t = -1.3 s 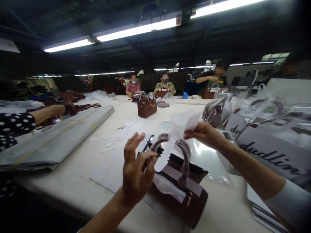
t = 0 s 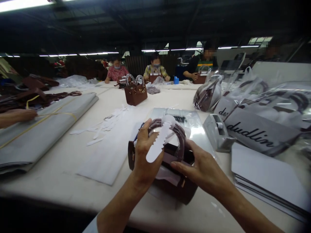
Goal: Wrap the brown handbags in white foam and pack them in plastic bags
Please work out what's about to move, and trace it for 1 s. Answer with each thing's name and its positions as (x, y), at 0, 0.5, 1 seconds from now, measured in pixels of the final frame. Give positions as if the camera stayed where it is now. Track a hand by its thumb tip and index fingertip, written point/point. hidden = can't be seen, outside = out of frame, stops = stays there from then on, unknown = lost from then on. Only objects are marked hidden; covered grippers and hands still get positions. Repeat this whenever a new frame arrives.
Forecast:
white foam sheet: (163, 137) (157, 165) (152, 193)
right hand: (173, 163)/(178, 145) (177, 151)/(181, 148) (177, 150)/(180, 140)

